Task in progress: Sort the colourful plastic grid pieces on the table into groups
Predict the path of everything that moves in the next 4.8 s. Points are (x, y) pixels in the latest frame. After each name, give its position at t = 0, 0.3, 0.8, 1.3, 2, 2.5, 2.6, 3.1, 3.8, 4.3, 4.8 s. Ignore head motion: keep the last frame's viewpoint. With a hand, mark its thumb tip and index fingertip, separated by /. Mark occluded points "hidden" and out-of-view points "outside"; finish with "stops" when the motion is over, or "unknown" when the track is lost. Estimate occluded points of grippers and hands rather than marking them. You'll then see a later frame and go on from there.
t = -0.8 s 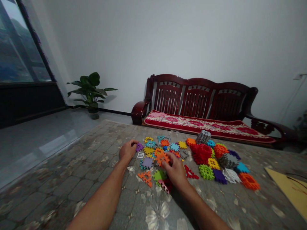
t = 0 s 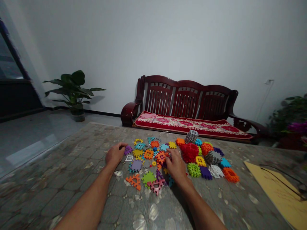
orange square grid piece: (162, 157) (161, 157) (161, 157) (161, 156) (161, 157) (198, 133) (205, 133) (208, 141) (209, 146) stops
solid purple square piece: (164, 160) (164, 160) (164, 160) (164, 160) (164, 160) (164, 160) (164, 160) (164, 160) (164, 160) (163, 159) (159, 164)
purple open grid piece: (129, 150) (129, 150) (129, 150) (129, 150) (129, 150) (129, 150) (129, 150) (129, 150) (129, 150) (132, 151) (135, 152)
left hand: (125, 147)/(126, 146) (125, 147)/(127, 146) (125, 147)/(127, 146) (125, 147)/(126, 146) (125, 147)/(127, 146) (125, 147)/(126, 146) (125, 147)/(126, 146) (125, 146)/(126, 146) (125, 147)/(126, 146) (135, 148)/(137, 145) (138, 152)/(141, 147)
right hand: (169, 158)/(166, 150) (165, 160)/(165, 150) (162, 163)/(162, 152) (162, 162)/(164, 151) (163, 162)/(163, 149) (196, 136)/(203, 127) (203, 136)/(211, 129) (207, 143)/(214, 137) (208, 141)/(208, 135) (166, 167)/(164, 155) (164, 169)/(158, 162)

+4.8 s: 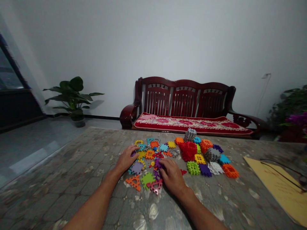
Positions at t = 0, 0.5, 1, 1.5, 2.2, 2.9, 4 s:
solid purple square piece: (158, 164) (156, 169) (155, 170) (154, 166) (153, 156) (148, 153) (145, 153)
purple open grid piece: (134, 154) (134, 155) hidden hidden hidden (125, 154) (125, 154)
left hand: (138, 154)/(140, 149) (134, 151)/(137, 148) (135, 152)/(138, 150) (134, 152)/(138, 149) (139, 154)/(142, 151) (147, 163)/(152, 158) (152, 175)/(155, 165)
right hand: (163, 169)/(157, 163) (170, 164)/(165, 157) (157, 180)/(156, 163) (156, 178)/(153, 166) (167, 167)/(163, 158) (176, 161)/(171, 153) (172, 168)/(168, 164)

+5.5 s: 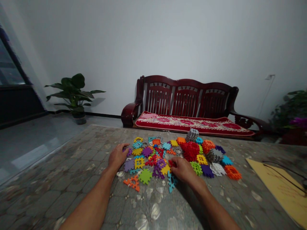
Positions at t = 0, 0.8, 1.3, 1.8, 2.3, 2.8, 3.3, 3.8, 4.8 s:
red triangle piece: (171, 163) hidden hidden (191, 171) (209, 173) (210, 184) (211, 185) (211, 184) (212, 187)
left hand: (127, 148)/(129, 145) (133, 150)/(135, 147) (133, 151)/(135, 146) (133, 150)/(134, 146) (133, 150)/(134, 146) (133, 150)/(134, 146) (133, 150)/(134, 146) (133, 151)/(134, 147) (132, 156)/(134, 152)
right hand: (175, 168)/(171, 168) (172, 163)/(168, 162) (170, 165)/(166, 165) (192, 172)/(188, 173) (213, 177)/(207, 173) (213, 186)/(206, 184) (217, 188)/(210, 184) (213, 179)/(208, 178) (160, 153)/(160, 150)

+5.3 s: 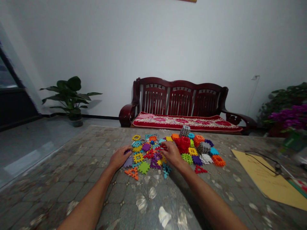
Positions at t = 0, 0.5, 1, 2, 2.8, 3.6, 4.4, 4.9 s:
red triangle piece: (161, 148) (199, 164) (200, 168) stops
red triangle piece: (149, 155) (149, 155) (149, 155) (149, 155) (149, 155) (149, 155) (157, 158) (177, 170)
right hand: (163, 151)/(161, 145) (202, 168)/(199, 156) (204, 172)/(200, 160) (202, 174)/(199, 166) (203, 170)/(199, 168) (170, 167)/(166, 165) (161, 162)/(155, 150) (185, 169)/(174, 161)

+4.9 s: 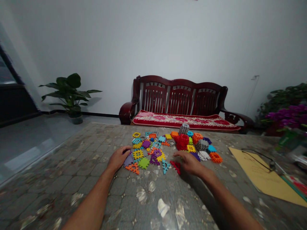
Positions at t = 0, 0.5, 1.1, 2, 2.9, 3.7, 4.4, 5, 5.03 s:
red triangle piece: (176, 166) (175, 167) (198, 162) (195, 163) stops
solid purple square piece: (146, 144) (146, 144) (146, 144) (146, 144) (146, 144) (145, 143) (162, 150) stops
right hand: (184, 165)/(173, 157) (183, 171)/(177, 167) (203, 166)/(195, 153) (199, 163)/(194, 156) (159, 157)/(154, 153) (146, 148)/(146, 142) (166, 154)/(162, 143) (163, 153)/(162, 143) (163, 153)/(161, 143)

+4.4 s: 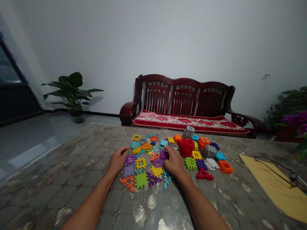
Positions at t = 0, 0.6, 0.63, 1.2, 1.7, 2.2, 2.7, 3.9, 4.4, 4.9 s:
solid purple square piece: (164, 155) (164, 155) (164, 155) (197, 158) (202, 161) (200, 162) (200, 163) (202, 164) stops
right hand: (168, 160)/(164, 147) (165, 159)/(164, 147) (165, 159)/(164, 147) (195, 162)/(193, 146) (205, 166)/(200, 152) (206, 165)/(200, 153) (207, 165)/(200, 155) (164, 156)/(157, 153) (167, 146)/(166, 144) (167, 147)/(166, 146)

